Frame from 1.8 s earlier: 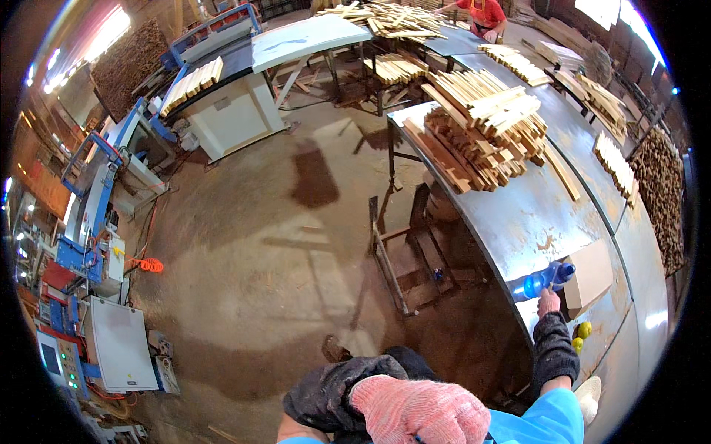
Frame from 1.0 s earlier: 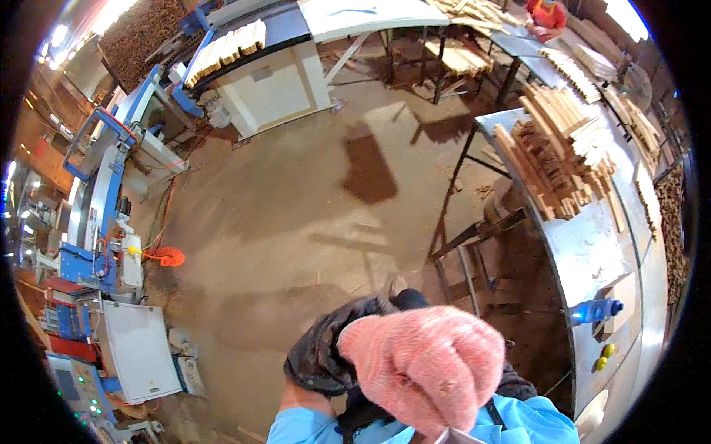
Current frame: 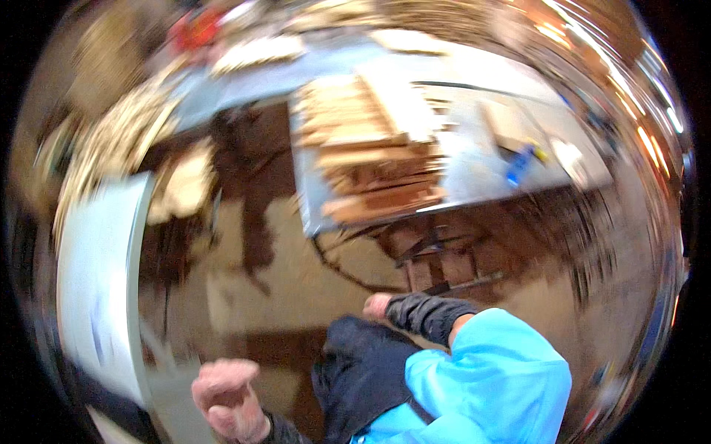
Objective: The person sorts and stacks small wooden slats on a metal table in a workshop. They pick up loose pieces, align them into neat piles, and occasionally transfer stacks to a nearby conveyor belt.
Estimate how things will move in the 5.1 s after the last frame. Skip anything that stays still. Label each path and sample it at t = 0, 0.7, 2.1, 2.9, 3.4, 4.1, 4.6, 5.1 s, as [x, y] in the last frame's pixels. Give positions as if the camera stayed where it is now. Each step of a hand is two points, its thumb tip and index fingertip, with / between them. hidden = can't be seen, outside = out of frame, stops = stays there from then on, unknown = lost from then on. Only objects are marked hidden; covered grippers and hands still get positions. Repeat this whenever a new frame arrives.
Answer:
left hand: [223, 416]/[238, 379] [248, 213]/[256, 218] [202, 164]/[209, 168] [220, 123]/[224, 128] [225, 98]/[229, 103] [239, 76]/[232, 82] [236, 78]/[233, 82] [243, 68]/[235, 70]
right hand: [369, 318]/[366, 313] [330, 294]/[334, 298] [254, 199]/[260, 205] [244, 148]/[248, 153] [259, 115]/[262, 120] [285, 66]/[293, 67] [281, 61]/[286, 61] [278, 54]/[284, 55]

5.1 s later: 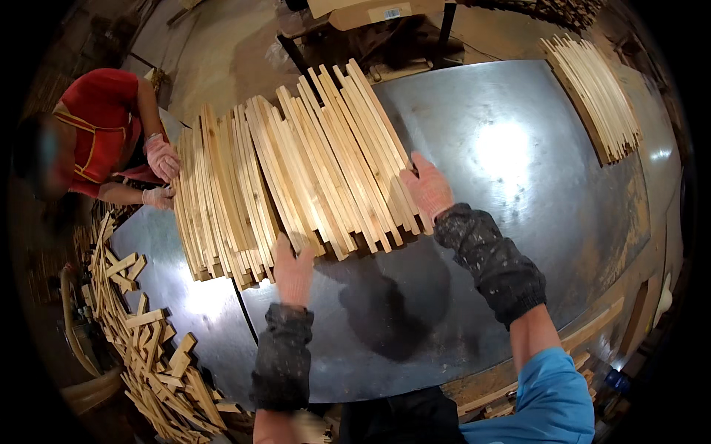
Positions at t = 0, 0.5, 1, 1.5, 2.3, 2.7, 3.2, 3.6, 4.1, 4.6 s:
large bundle of wooden slats: [333, 166] [349, 189] [412, 297] [411, 314] [410, 312] [411, 312] [411, 308] [409, 309] [410, 310] [396, 302]
left hand: [308, 246]/[283, 238] [329, 242]/[293, 236] [365, 339]/[344, 326] [368, 348]/[346, 333] [368, 346]/[349, 328] [365, 344]/[346, 327] [362, 342]/[343, 325] [361, 346]/[344, 330] [359, 350]/[341, 333] [360, 352]/[342, 332]
right hand: [404, 173]/[414, 158] [413, 201]/[428, 192] [458, 326]/[470, 314] [456, 337]/[463, 324] [455, 336]/[463, 324] [452, 335]/[462, 323] [450, 335]/[462, 321] [449, 338]/[466, 320] [456, 337]/[463, 322] [473, 327]/[490, 314]

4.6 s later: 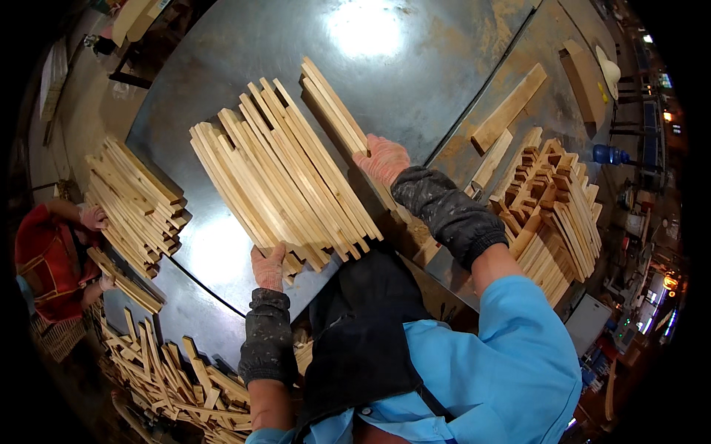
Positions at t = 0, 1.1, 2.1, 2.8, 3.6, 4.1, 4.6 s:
large bundle of wooden slats: [283, 183] [281, 185] [277, 193] [281, 186] [276, 198] [286, 203] [283, 191]
small bunch of long wooden slats: [347, 128] [359, 142] stops
handful of curved wooden slats: hidden hidden [250, 282] [252, 289] [282, 255] [302, 270] [254, 306]
left hand: [282, 244]/[263, 239] [319, 270]/[313, 259] [288, 299]/[276, 290] [289, 304]/[276, 295] [303, 260]/[302, 255] [324, 278]/[315, 262] [280, 319]/[274, 303]
right hand: [358, 156]/[371, 137] [373, 232]/[375, 217] [349, 272]/[353, 256] [328, 251]/[336, 225] [333, 273]/[337, 242] [348, 325]/[345, 289] [347, 264]/[352, 239]

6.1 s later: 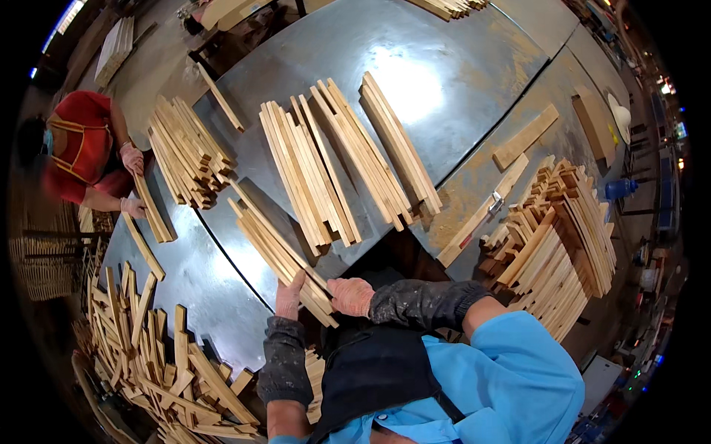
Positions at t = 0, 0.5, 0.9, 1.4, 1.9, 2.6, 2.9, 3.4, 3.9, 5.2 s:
large bundle of wooden slats: [328, 164] [328, 164] [329, 168] [328, 166] [327, 162] [310, 169] stops
handful of curved wooden slats: [280, 253] [282, 248] [281, 247] [274, 241] [274, 241] [264, 240] [264, 232] [263, 229] [265, 239] [269, 240]
left hand: [303, 274]/[296, 268] [313, 270]/[281, 269] [312, 268]/[284, 268] [352, 249]/[339, 234] [371, 255]/[355, 233] [319, 263]/[282, 270] [321, 260]/[289, 265] [315, 255]/[284, 261] [305, 268]/[279, 273] [309, 266]/[277, 276]
right hand: [334, 301]/[335, 291] [348, 262]/[349, 250] [354, 251]/[366, 219] [359, 243]/[367, 220] [370, 234]/[376, 212] [366, 203]/[367, 203] [369, 205]/[366, 193] [374, 191]/[371, 184] [349, 262]/[347, 254] [340, 275]/[341, 266]

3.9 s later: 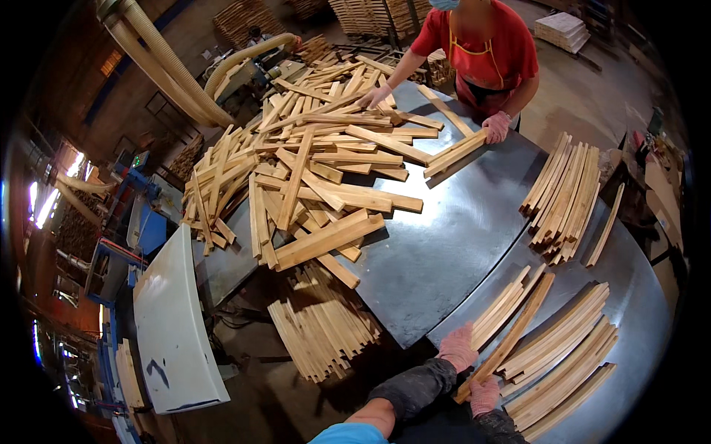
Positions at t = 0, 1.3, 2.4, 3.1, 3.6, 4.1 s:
handful of curved wooden slats: [505, 311] [500, 310] [235, 212] [221, 176] stops
left hand: [476, 349]/[469, 322] [479, 353]/[467, 321] [227, 216]/[238, 211] [390, 312]/[396, 319] [389, 314]/[388, 323] [396, 309]/[388, 318]
right hand: [474, 383]/[480, 379] [464, 378]/[467, 374] [457, 345]/[463, 342] [453, 358]/[454, 363] stops

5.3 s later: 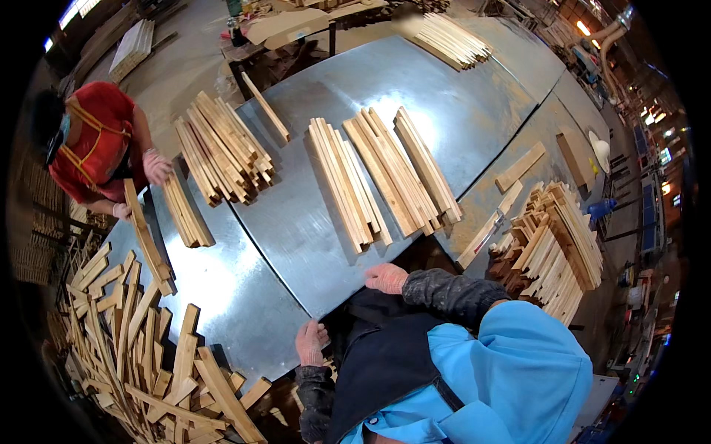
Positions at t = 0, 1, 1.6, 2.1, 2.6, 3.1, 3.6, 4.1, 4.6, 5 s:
large bundle of wooden slats: [367, 180] [361, 167] [360, 176] [350, 182] [361, 178] [361, 177] [364, 173] [366, 168] [372, 151] [359, 175]
small bunch of long wooden slats: [429, 164] [429, 164] [429, 164] [416, 140] hidden hidden hidden hidden hidden hidden
short wooden slat: hidden hidden hidden hidden [353, 198] [357, 196] [358, 190] [360, 188] [366, 188] [354, 207]
left hand: [314, 321]/[318, 324] [370, 225]/[332, 211] [356, 224]/[328, 219] [352, 232]/[327, 227] [359, 238]/[338, 234] [394, 251]/[380, 228] [402, 242]/[383, 218] [403, 242]/[383, 217] [397, 213]/[387, 212] [378, 225]/[361, 229]
right hand: [369, 281]/[370, 274] [380, 208]/[379, 188] [403, 184]/[409, 171] [421, 180]/[432, 165] [391, 191]/[393, 180] [396, 187]/[400, 178] [359, 151]/[351, 140] [356, 144]/[349, 130] [403, 159]/[403, 146] [402, 194]/[408, 183]

